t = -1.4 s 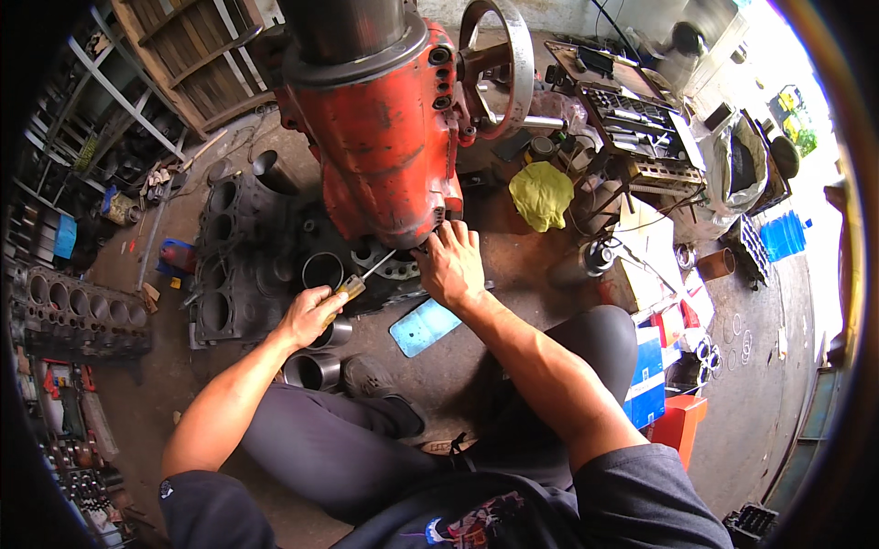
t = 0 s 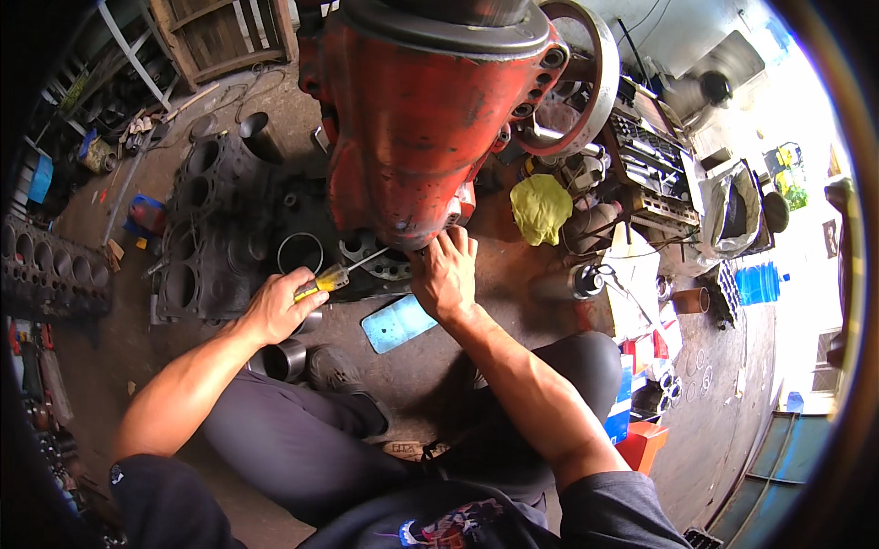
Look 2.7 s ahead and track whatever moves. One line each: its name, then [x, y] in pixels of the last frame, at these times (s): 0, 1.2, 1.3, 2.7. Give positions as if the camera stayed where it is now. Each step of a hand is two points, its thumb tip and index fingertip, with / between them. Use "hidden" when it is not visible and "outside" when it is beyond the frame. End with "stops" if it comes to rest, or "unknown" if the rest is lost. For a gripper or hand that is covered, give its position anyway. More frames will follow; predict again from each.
yellow and red handled screwdriver: [334, 277] [338, 285] [339, 285] [181, 285]
left hand: [324, 296]/[313, 291] [339, 304]/[319, 295] [338, 304]/[320, 297] [185, 306]/[172, 298]
right hand: [412, 254]/[420, 237] [422, 262]/[421, 240] [422, 264]/[421, 239] [575, 331]/[593, 311]

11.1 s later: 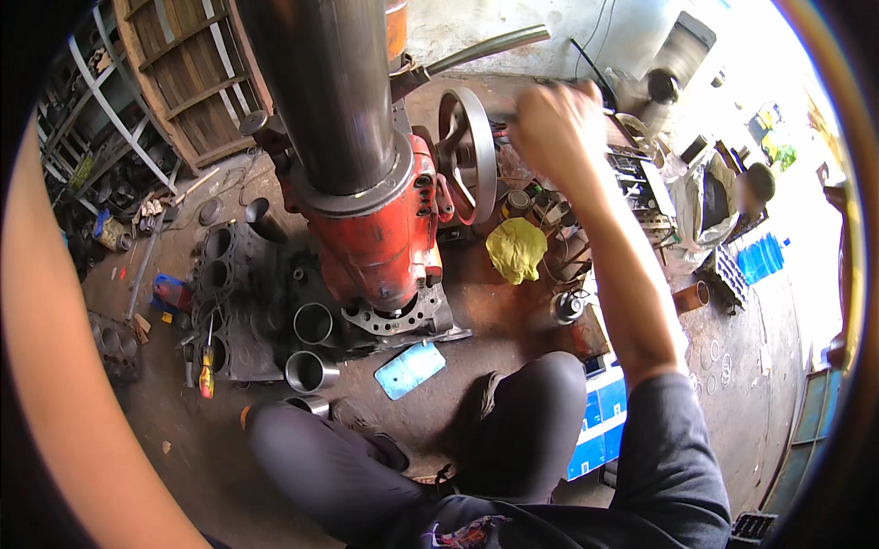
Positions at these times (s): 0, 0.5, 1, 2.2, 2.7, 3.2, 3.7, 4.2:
metal handwheel with crank handle: [466, 155] [465, 156] [465, 162] [469, 159] [469, 159] [469, 159] [444, 155] [440, 155]
right hand: [523, 122]/[529, 122] [520, 112]/[521, 123] [513, 209]/[520, 216] outside [584, 139]/[546, 134] [499, 172]/[482, 169] [435, 162]/[425, 159] [432, 161]/[421, 161]

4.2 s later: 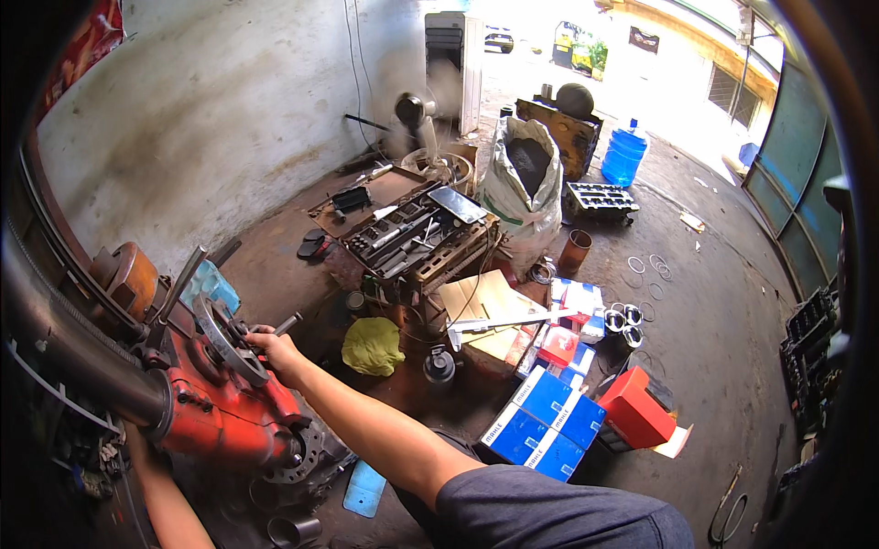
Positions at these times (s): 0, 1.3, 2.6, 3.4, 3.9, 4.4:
light blue plastic sheet: [365, 487] [365, 487] [370, 482] [390, 469] [297, 440] [302, 440]
metal handwheel with crank handle: [229, 339] [255, 350] [227, 342] [233, 334] stops
left hand: [117, 393]/[111, 387] [274, 186]/[225, 196] [391, 497]/[350, 485] [380, 488]/[367, 486] [289, 466]/[277, 469] [294, 465]/[287, 467]
right hand: [245, 334]/[242, 336] [252, 326]/[241, 334] [224, 303]/[237, 308] [234, 296]/[239, 323] stops

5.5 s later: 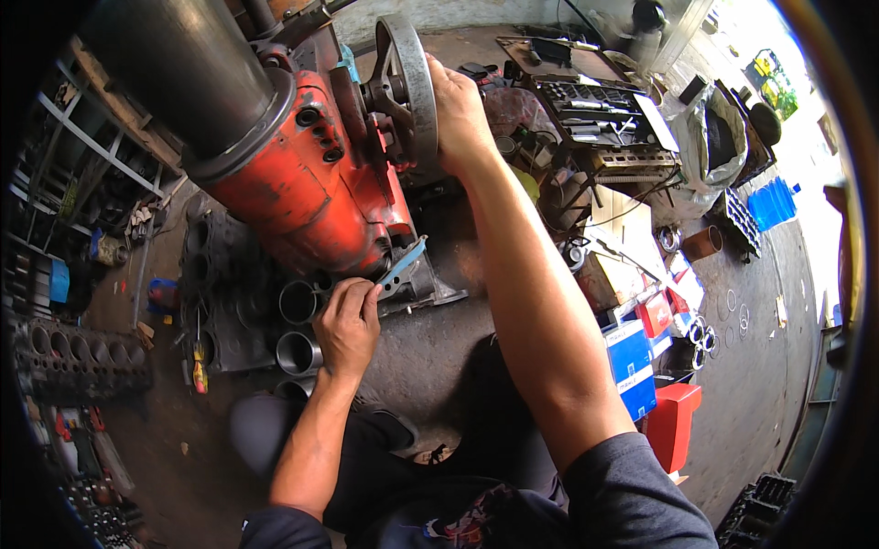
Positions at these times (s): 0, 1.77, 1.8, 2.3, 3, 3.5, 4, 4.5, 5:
light blue plastic sheet: [401, 264] [403, 267] [402, 266] [397, 257] [400, 255] [404, 247] [404, 242] [397, 248] [375, 268]
small metal socket: hidden hidden hidden hidden [609, 111] [478, 183] [415, 252] [410, 253] [406, 256]
left hand: [377, 288]/[370, 289] [374, 289]/[367, 289] [372, 288]/[366, 288] [369, 275]/[361, 279] [372, 275]/[364, 280] [380, 271]/[371, 281] [379, 272]/[372, 275] [378, 283]/[367, 280] [262, 314]/[253, 307]
right hand: [426, 56]/[397, 86] [428, 61]/[414, 95] [428, 64]/[418, 99] [565, 106]/[587, 111] [576, 120]/[602, 120] [458, 204]/[472, 200] [406, 270]/[420, 250] [403, 272]/[415, 250] [450, 282]/[473, 249]

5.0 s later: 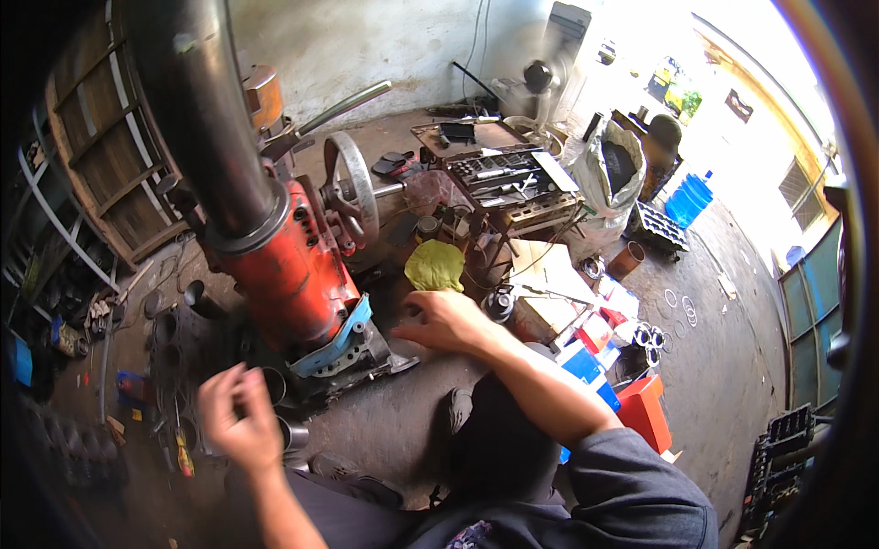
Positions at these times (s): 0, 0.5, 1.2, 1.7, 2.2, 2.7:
left hand: [250, 382]/[241, 377] [263, 486]/[227, 473] [274, 483]/[228, 473] [274, 482]/[228, 473] [291, 478]/[249, 464] [306, 443]/[272, 423]
right hand: [401, 340]/[415, 312] [506, 377]/[526, 341] [504, 376]/[527, 344] [520, 370]/[556, 327] [502, 321]/[524, 305] [475, 332]/[502, 307]

